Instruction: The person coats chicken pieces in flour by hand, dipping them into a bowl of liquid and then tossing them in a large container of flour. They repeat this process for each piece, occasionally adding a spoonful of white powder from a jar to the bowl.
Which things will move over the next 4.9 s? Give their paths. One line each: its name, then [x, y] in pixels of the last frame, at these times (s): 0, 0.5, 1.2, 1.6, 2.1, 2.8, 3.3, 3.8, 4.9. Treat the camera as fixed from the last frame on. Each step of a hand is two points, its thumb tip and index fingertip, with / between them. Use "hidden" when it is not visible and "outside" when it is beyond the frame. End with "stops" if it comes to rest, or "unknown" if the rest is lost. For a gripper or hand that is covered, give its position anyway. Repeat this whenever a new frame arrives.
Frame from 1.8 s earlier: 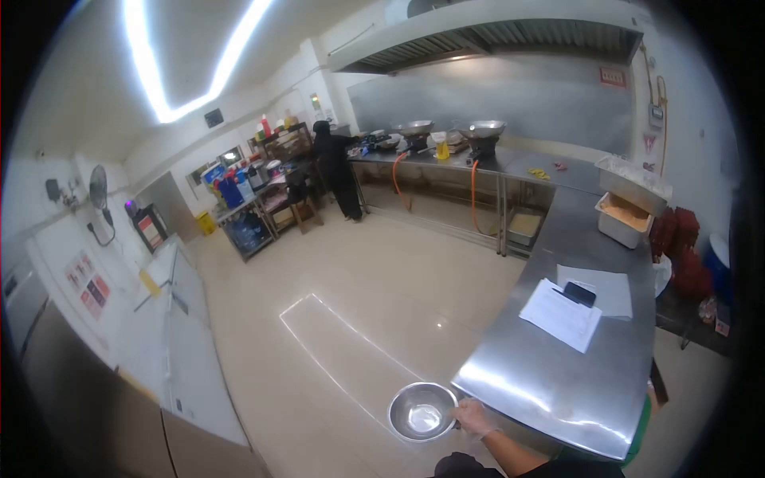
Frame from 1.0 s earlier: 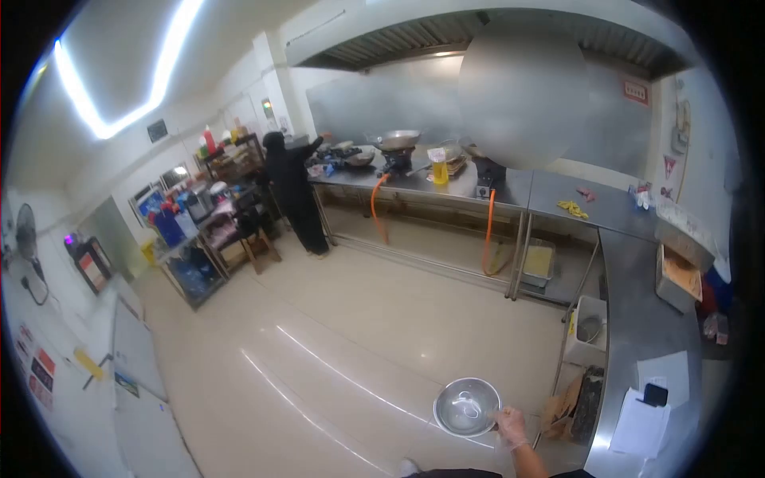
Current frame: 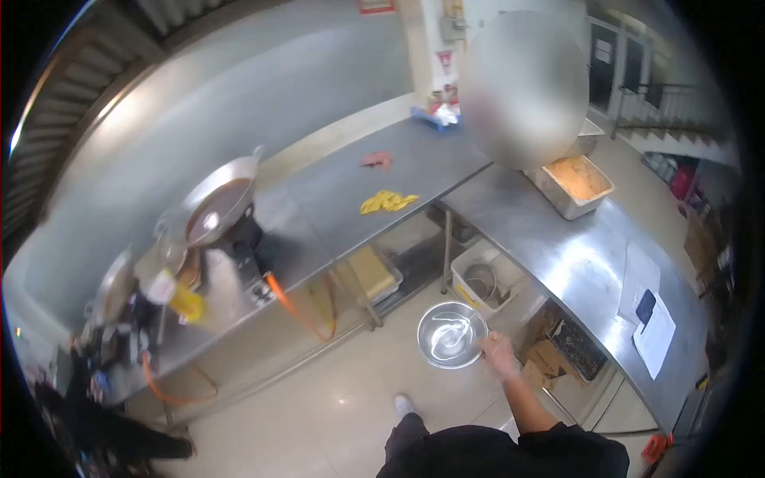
small steel bowl: [452, 335] [457, 213] [463, 169] [469, 159] stops
large metal pan of flour: [586, 134] [586, 134] [586, 134] [586, 134] [586, 134] [539, 129] [545, 144] [551, 150] [551, 152]
left hand: [354, 477]/outside [350, 281]/[350, 284] [430, 200]/[432, 203] [443, 184]/[443, 189] [445, 177]/[444, 180] [505, 115]/[496, 112] [519, 128]/[513, 121] [512, 125]/[509, 121] [510, 117]/[509, 114]
right hand: [479, 341]/[481, 348] [477, 220]/[477, 227] [478, 171]/[479, 177] [488, 164]/[490, 171] [549, 139]/[549, 145] [540, 131]/[545, 136] [556, 147]/[561, 150] [542, 147]/[548, 148] [550, 117]/[564, 125]

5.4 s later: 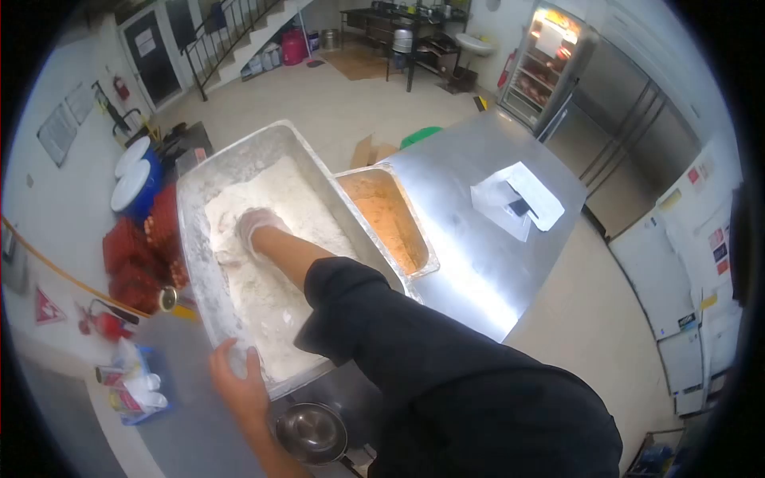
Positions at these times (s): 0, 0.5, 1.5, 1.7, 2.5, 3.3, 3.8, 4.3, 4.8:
pile of chicken pieces: [250, 227] [247, 237] [232, 256] [219, 237] [240, 277] [235, 257] [232, 245] [225, 244] [236, 254]
right hand: [251, 236]/[252, 232] [238, 214]/[237, 197] [234, 268]/[220, 246] [226, 251]/[209, 231] [245, 299]/[218, 262] [251, 185]/[258, 173] [253, 258]/[221, 241] [236, 235]/[223, 223] [264, 267]/[238, 236]

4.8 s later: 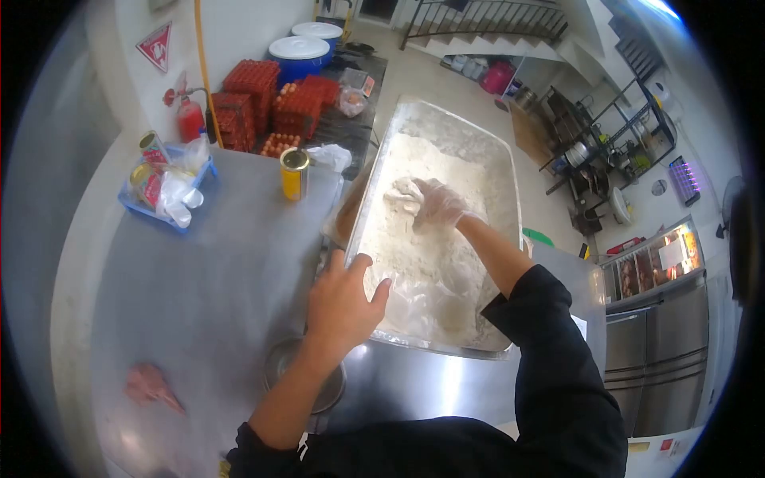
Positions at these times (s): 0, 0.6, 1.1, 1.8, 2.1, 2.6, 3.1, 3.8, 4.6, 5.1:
large metal pan of flour: [436, 229] [437, 228] [438, 230] [441, 228] [440, 226] [462, 232] [451, 234] [450, 235] [445, 226] [444, 228]
pile of chicken pieces: [405, 194] [411, 172] [425, 170] [415, 189] [406, 164] [387, 178] [427, 171] [388, 190] [462, 167] [465, 165]
right hand: [420, 226]/[417, 183] [411, 181]/[408, 150] [415, 169]/[420, 161] [424, 203]/[429, 194] [413, 181]/[414, 161] [394, 196]/[398, 185] [439, 188]/[440, 185] [388, 208]/[392, 176] [429, 164]/[433, 162] [478, 138]/[480, 135]

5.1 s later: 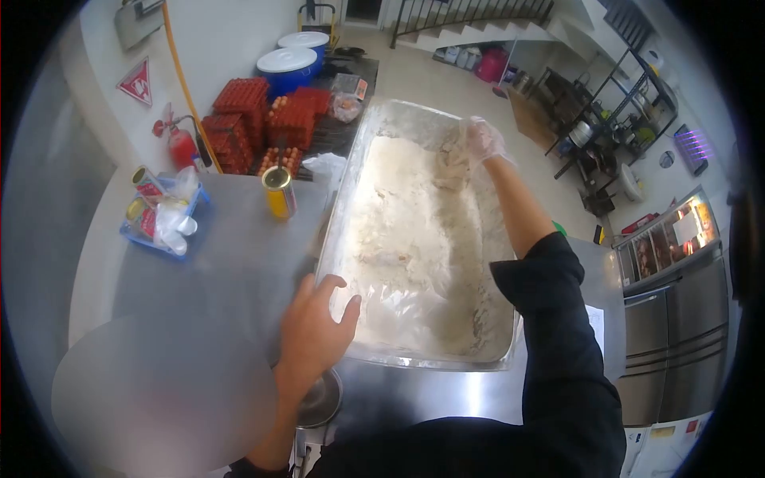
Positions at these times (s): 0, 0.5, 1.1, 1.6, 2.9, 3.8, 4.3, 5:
clear plastic sheet: [400, 307] [400, 307] [400, 307] [400, 307] [391, 310] [387, 341] [390, 328] [387, 338]
left hand: [354, 302]/[341, 288] [355, 300]/[341, 286] [355, 303]/[340, 289] [355, 302]/[341, 289] [366, 300]/[351, 293] [383, 342]/[373, 342] stops
right hand: [463, 131]/[465, 127] [375, 244]/[370, 202] [395, 232]/[388, 221] [424, 263]/[402, 223] [435, 207]/[441, 205] [371, 211]/[362, 189] [442, 161]/[442, 150] [433, 171]/[447, 163]

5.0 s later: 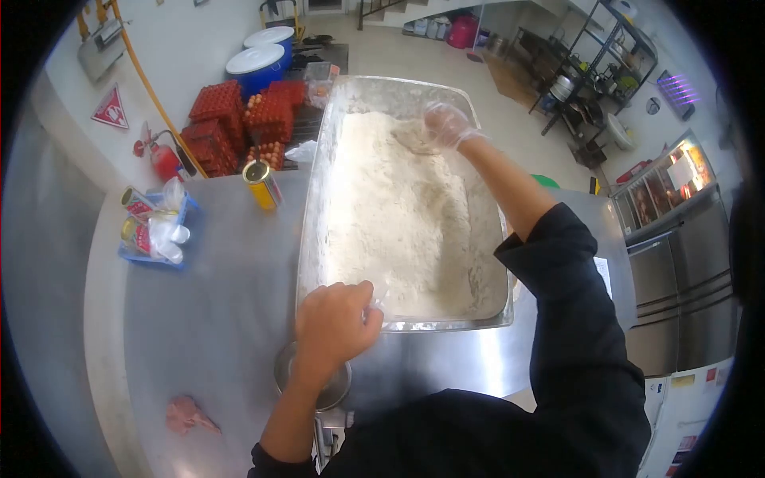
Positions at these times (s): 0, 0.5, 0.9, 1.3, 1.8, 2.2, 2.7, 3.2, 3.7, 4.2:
left hand: [368, 310]/[358, 307] [370, 311]/[359, 307] [370, 310]/[359, 307] [369, 308]/[360, 305] [370, 308]/[361, 306] [368, 306]/[361, 303] [368, 306]/[360, 304] [368, 307]/[359, 305] [367, 307]/[358, 305] [379, 311]/[364, 292]
right hand: [405, 137]/[419, 128] [374, 253]/[384, 237] [336, 208]/[347, 197] [380, 172]/[372, 173] [359, 122]/[364, 125] [344, 178]/[345, 172] [429, 133]/[434, 126] [417, 128]/[423, 127] [410, 130]/[419, 125] [428, 136]/[431, 130]

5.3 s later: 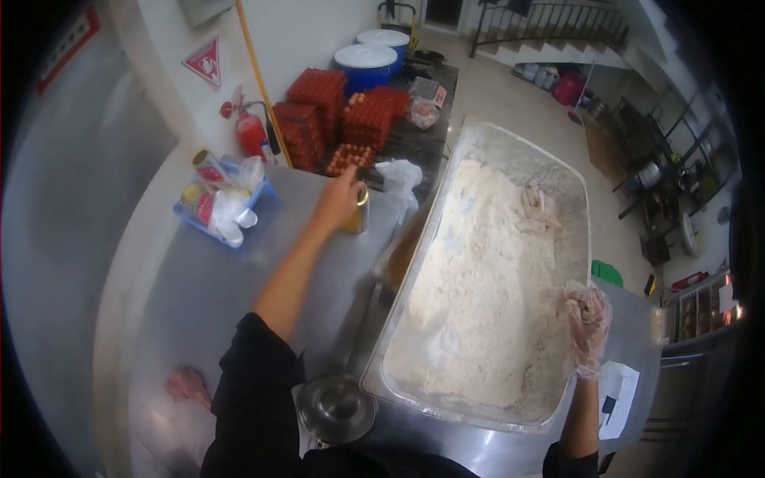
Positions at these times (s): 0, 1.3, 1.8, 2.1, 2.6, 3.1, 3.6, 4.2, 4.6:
single chicken piece: [571, 299] [570, 295] [568, 292] [573, 292] [573, 294] [509, 335] [498, 330] hidden hidden
black-handled spoon: [362, 177] [272, 265] [279, 395] [287, 247] [347, 209] stops
left hand: [360, 182]/[356, 167] [224, 240]/[227, 233] [248, 388]/[248, 380] [240, 243]/[241, 241] [333, 201]/[321, 194] [295, 264]/[281, 248] [266, 378]/[253, 367] [254, 417]/[244, 411] [267, 424]/[260, 418]
right hand: [573, 306]/[573, 300] [574, 295]/[571, 289] [573, 290]/[571, 284] [575, 295]/[572, 289] [571, 300]/[569, 295] [517, 340]/[508, 333] [510, 332]/[509, 320] [548, 236]/[549, 231] [521, 221]/[525, 218]

